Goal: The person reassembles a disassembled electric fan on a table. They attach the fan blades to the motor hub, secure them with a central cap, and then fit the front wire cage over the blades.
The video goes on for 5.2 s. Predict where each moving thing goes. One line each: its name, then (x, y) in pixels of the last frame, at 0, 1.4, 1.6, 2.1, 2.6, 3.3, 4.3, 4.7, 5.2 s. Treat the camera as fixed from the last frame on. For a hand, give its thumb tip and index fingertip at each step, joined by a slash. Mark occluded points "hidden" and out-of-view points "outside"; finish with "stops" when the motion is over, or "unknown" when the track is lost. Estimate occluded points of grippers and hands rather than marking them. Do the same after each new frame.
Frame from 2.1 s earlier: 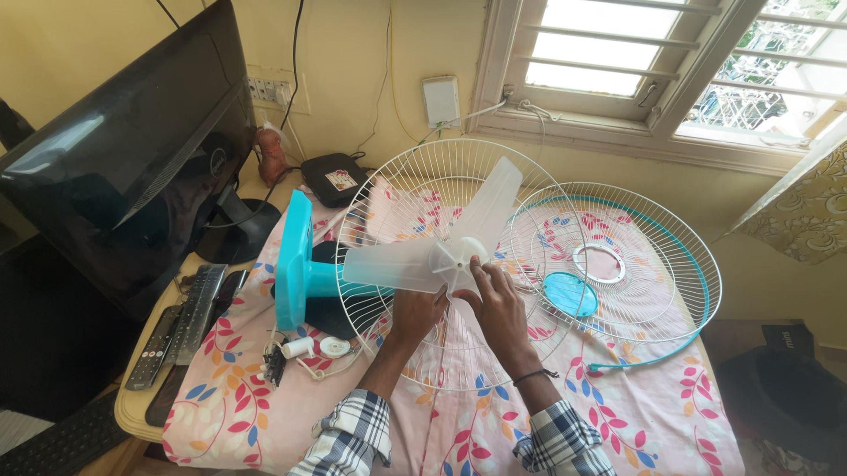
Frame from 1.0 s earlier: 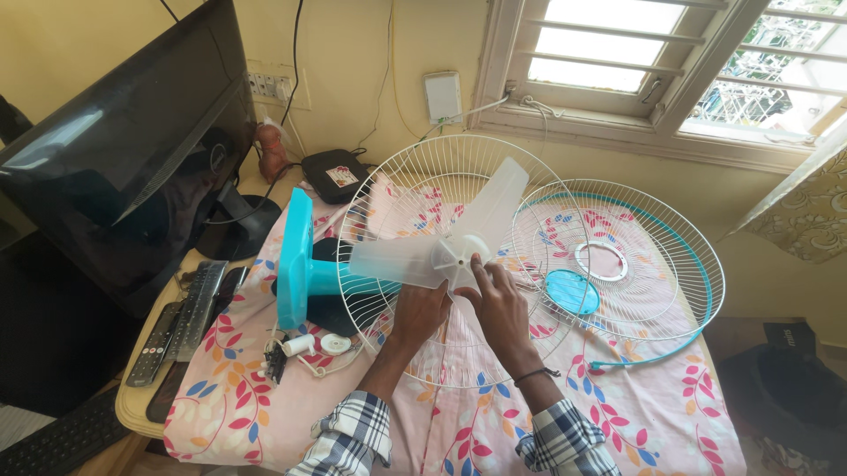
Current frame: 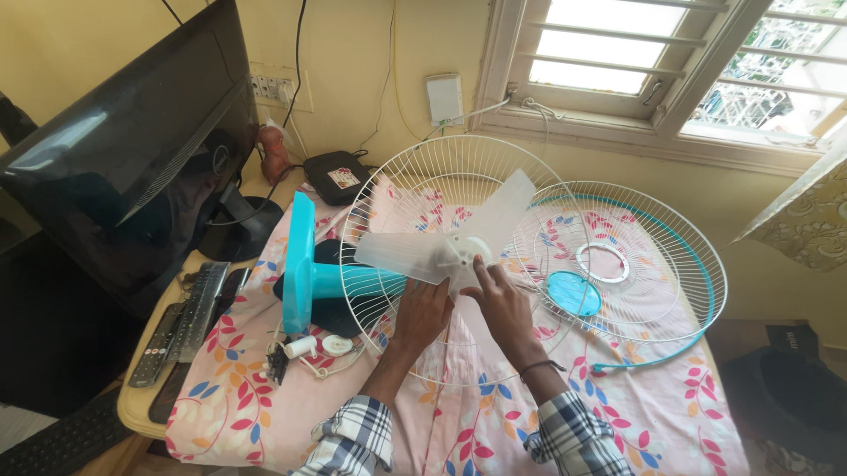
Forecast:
left hand: (449, 298)/(446, 277) (467, 268)/(465, 255) (468, 266)/(467, 258) (468, 267)/(470, 256) (470, 268)/(468, 257) (469, 268)/(467, 257) (470, 268)/(468, 256) (473, 270)/(469, 260) (465, 269)/(462, 260)
right hand: (461, 292)/(476, 256) (467, 290)/(475, 256) (461, 291)/(476, 259) (496, 256)/(501, 233) (496, 269)/(506, 252) (478, 296)/(496, 298) (502, 266)/(511, 249) (501, 284)/(513, 266) (512, 306)/(528, 277)

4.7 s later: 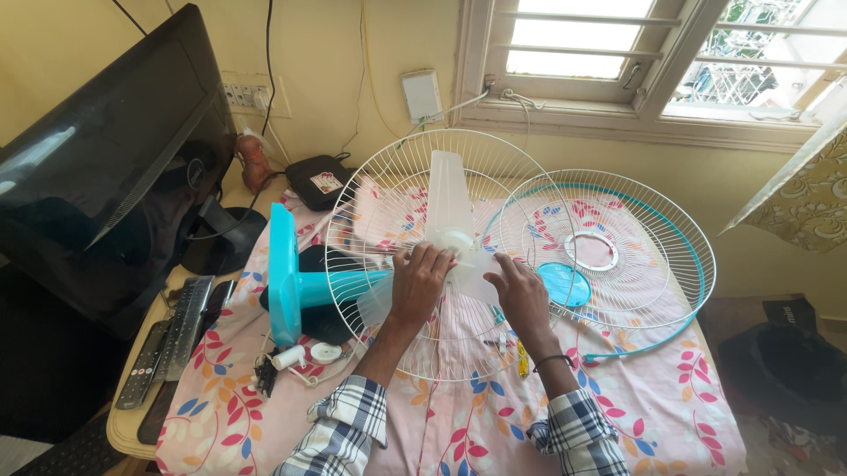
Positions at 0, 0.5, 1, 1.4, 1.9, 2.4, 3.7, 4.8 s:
round white blade cap: (326, 352) (326, 352) (326, 352) (326, 352) (326, 352) (326, 352) (417, 322) (492, 282)
left hand: (456, 262)/(451, 252) (448, 261)/(444, 253) (445, 272)/(445, 250) (428, 294)/(433, 276) (369, 331)/(369, 316) (318, 368)/(321, 344) (421, 331)/(421, 321) (467, 278)/(440, 227)
right hand: (486, 274)/(497, 255) (498, 295)/(511, 265) (457, 319)/(464, 289) (456, 316)/(458, 294) (408, 328)/(406, 316) (346, 363)/(337, 349) (421, 344)/(426, 311) (504, 289)/(495, 275)

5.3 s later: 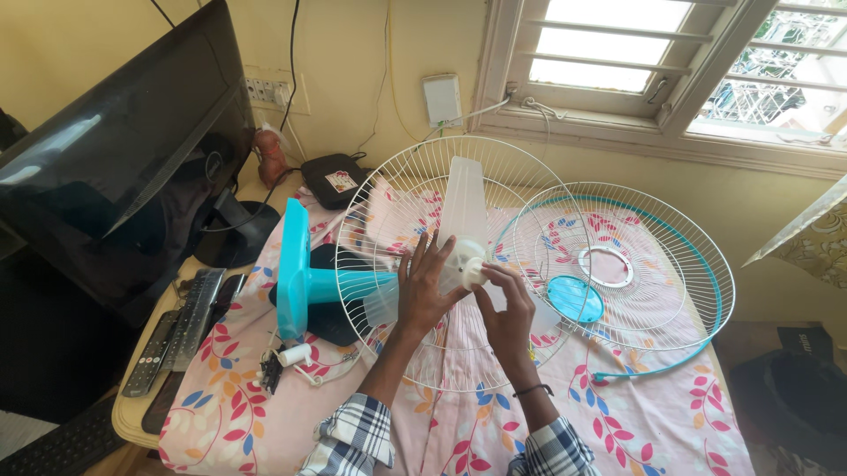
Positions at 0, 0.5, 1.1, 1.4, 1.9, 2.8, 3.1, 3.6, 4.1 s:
left hand: (476, 289)/(451, 237) (473, 288)/(450, 238) (473, 292)/(452, 240) (466, 291)/(460, 249) (463, 291)/(456, 256) (460, 289)/(460, 252) (471, 291)/(461, 251) (464, 283)/(457, 255) (463, 284)/(458, 258)
right hand: (474, 288)/(487, 269) (460, 282)/(484, 259) (461, 285)/(468, 260) (459, 283)/(474, 259) (489, 291)/(503, 276) (483, 305)/(481, 294) (483, 305)/(481, 295) (485, 305)/(483, 295) (488, 287)/(487, 277)

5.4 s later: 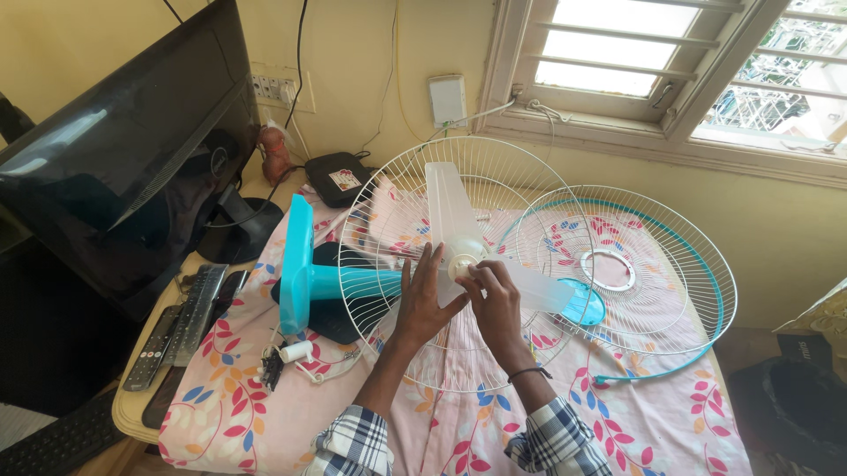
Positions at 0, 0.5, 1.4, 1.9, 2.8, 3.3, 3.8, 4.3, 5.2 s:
right hand: (459, 279)/(468, 271) (459, 278)/(472, 271) (477, 286)/(454, 265) (468, 285)/(461, 254) (470, 284)/(454, 259) (475, 269)/(490, 254) (459, 281)/(458, 260) (467, 278)/(487, 252) (461, 282)/(463, 260)

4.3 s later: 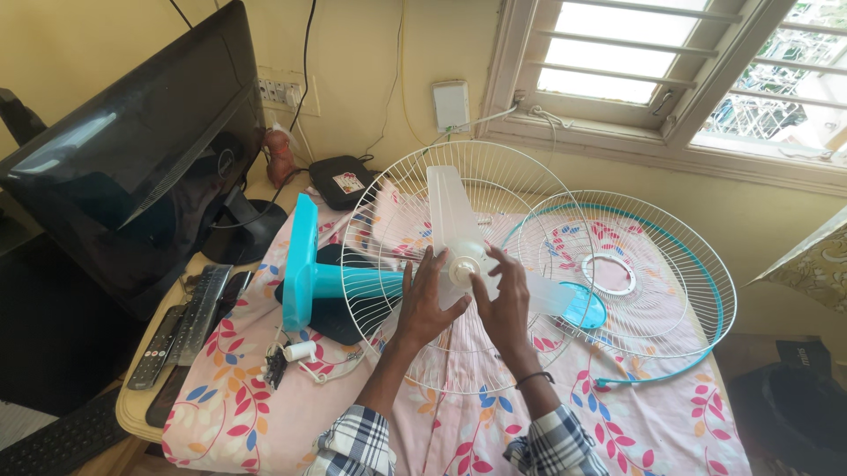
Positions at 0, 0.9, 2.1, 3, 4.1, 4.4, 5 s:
right hand: (469, 277)/(490, 251) (463, 281)/(466, 259) (450, 275)/(474, 289) (444, 275)/(474, 280) (451, 283)/(478, 270) (455, 279)/(460, 261) (445, 268)/(476, 276)

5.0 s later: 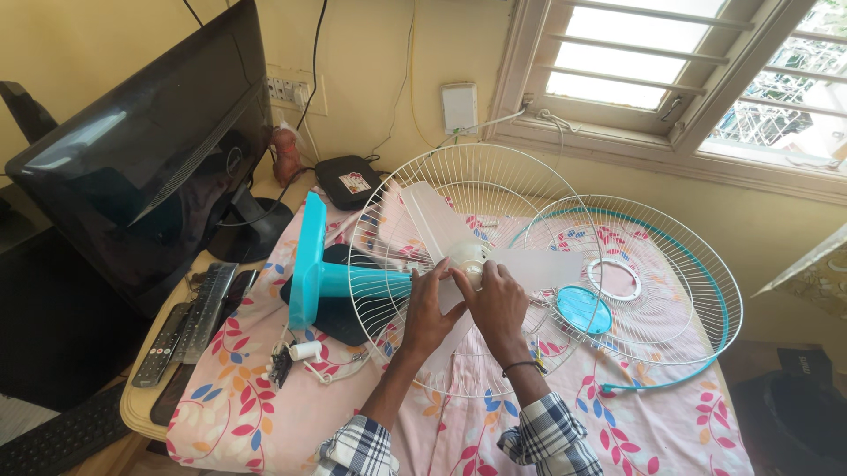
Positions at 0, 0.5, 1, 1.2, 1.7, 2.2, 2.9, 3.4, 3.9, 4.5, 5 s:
left hand: (469, 305)/(445, 258) (464, 304)/(444, 261) (451, 287)/(436, 270) (451, 285)/(437, 265) (458, 286)/(441, 256) (472, 292)/(455, 262) (464, 295)/(455, 263) stops
right hand: (454, 273)/(485, 281) (468, 282)/(476, 262) (473, 291)/(469, 260) (465, 281)/(477, 260) (472, 287)/(460, 273) (480, 276)/(480, 258) (463, 286)/(466, 267) (469, 296)/(459, 270) (464, 279)/(469, 267) (468, 279)/(478, 257) (478, 292)/(461, 271)

